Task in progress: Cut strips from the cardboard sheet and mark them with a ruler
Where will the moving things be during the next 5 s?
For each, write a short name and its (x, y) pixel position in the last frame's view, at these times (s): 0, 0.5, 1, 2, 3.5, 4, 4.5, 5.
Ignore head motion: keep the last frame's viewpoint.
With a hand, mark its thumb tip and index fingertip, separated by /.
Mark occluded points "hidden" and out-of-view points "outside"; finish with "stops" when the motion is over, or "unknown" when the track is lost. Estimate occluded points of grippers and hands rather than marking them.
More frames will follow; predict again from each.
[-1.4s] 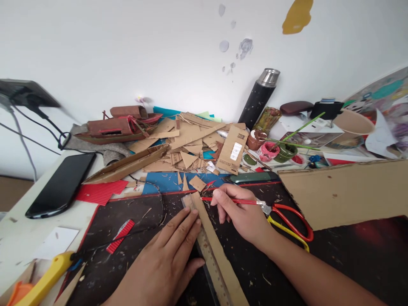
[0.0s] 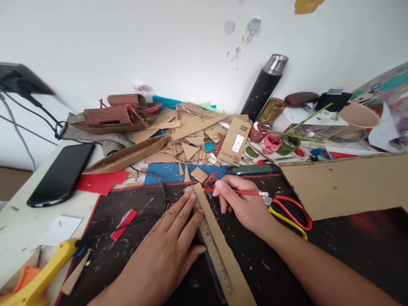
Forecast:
left hand: (204, 243)/(205, 211) (203, 242)/(204, 210) (203, 242)/(202, 211) (203, 243)/(200, 221) stops
right hand: (216, 179)/(215, 197) (216, 180)/(214, 198) (215, 181)/(214, 198) (215, 185)/(218, 211) (214, 182)/(218, 205) stops

